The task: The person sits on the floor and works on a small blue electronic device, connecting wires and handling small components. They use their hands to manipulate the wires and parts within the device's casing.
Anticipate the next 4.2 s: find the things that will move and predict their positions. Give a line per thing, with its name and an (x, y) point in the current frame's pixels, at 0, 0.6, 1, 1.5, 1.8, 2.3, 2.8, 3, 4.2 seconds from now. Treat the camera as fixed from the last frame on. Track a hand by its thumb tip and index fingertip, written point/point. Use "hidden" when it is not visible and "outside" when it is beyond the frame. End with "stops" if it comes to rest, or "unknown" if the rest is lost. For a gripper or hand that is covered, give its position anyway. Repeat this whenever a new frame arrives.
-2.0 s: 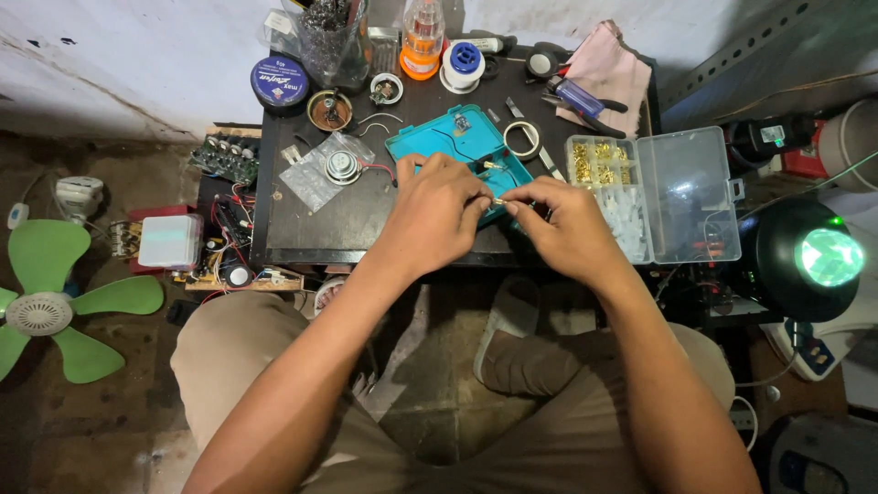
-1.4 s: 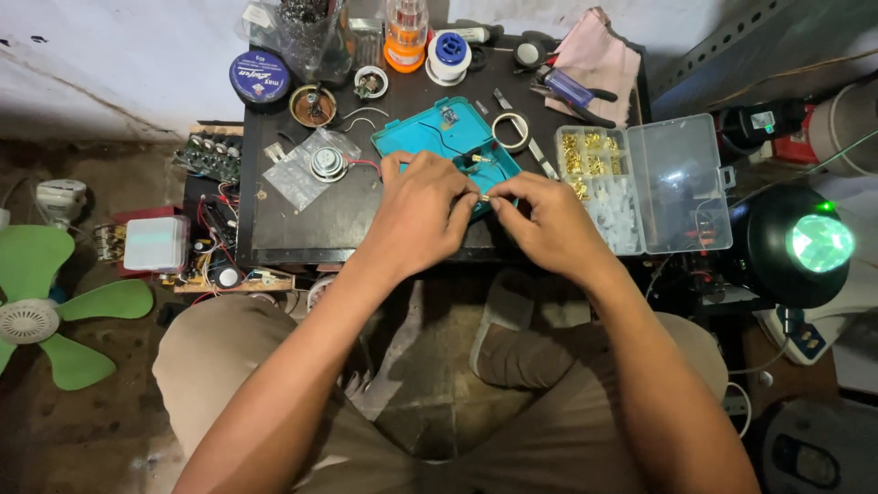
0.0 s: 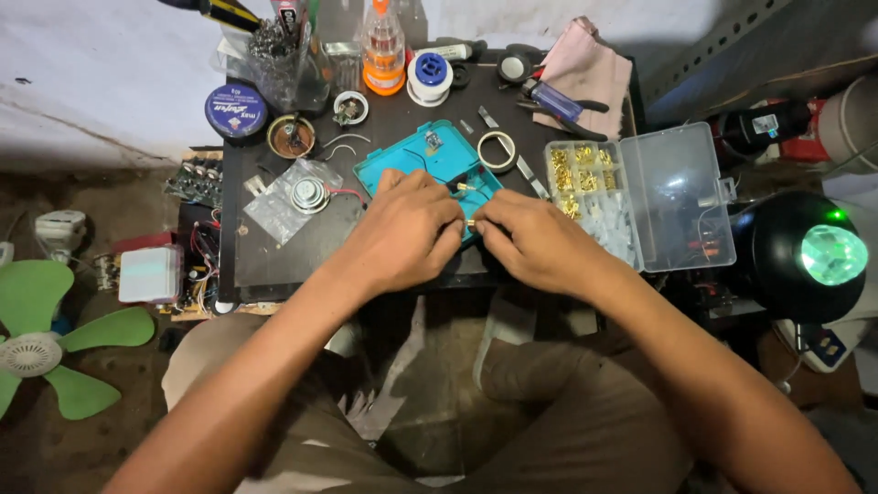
red wire with brass connector: (471, 222) (469, 214) (491, 208) (476, 227) stops
left hand: (461, 224)/(441, 238) (465, 211)/(439, 231) (449, 206)/(439, 219) (418, 143)/(436, 131) (440, 179)/(441, 173) (444, 187)/(437, 177) (448, 180)/(432, 183) (451, 177)/(437, 190) (448, 169)/(441, 180)
right hand: (480, 226)/(486, 233) (474, 215)/(482, 226) (500, 208)/(494, 214) (472, 200)/(473, 190) (458, 183)/(455, 173) (466, 190)/(462, 187) (464, 186)/(459, 187) (463, 184)/(459, 188) (466, 175)/(463, 180)

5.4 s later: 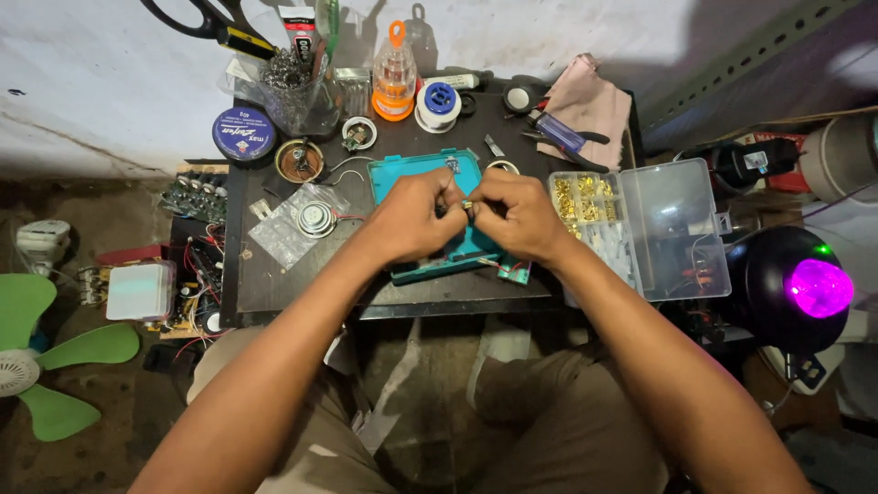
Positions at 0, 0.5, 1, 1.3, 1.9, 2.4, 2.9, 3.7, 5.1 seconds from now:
left hand: (457, 208)/(453, 213) (456, 194)/(450, 218) (460, 200)/(443, 223) (459, 203)/(437, 223) (456, 201)/(445, 223) (452, 203)/(442, 221) (454, 203)/(447, 223) (457, 203)/(442, 220) (457, 199)/(441, 227)

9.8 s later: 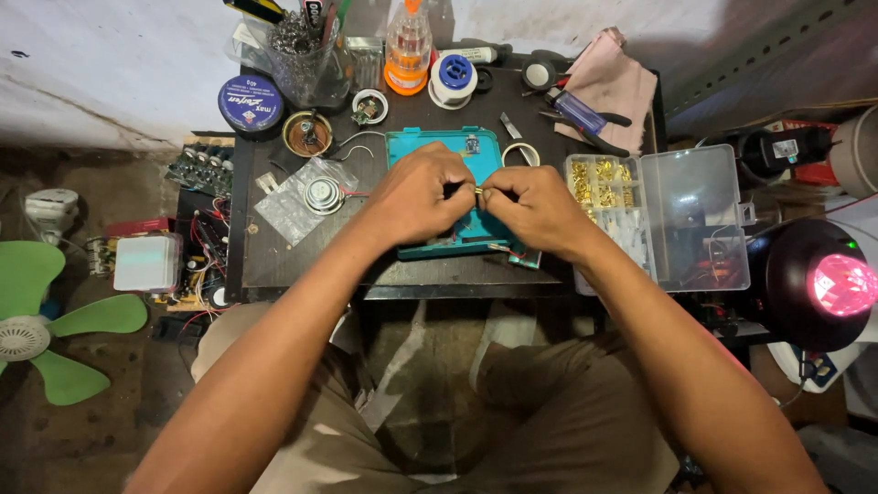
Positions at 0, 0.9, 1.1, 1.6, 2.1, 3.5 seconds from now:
left hand: (472, 187)/(447, 206) (469, 184)/(452, 206) (471, 185)/(452, 204) (471, 188)/(455, 206) (467, 181)/(455, 206) (467, 184)/(467, 207)
right hand: (486, 193)/(484, 207) (488, 189)/(478, 200) (490, 190)/(484, 201) (490, 189)/(482, 199) (491, 190)/(481, 203) (582, 139)/(602, 100)

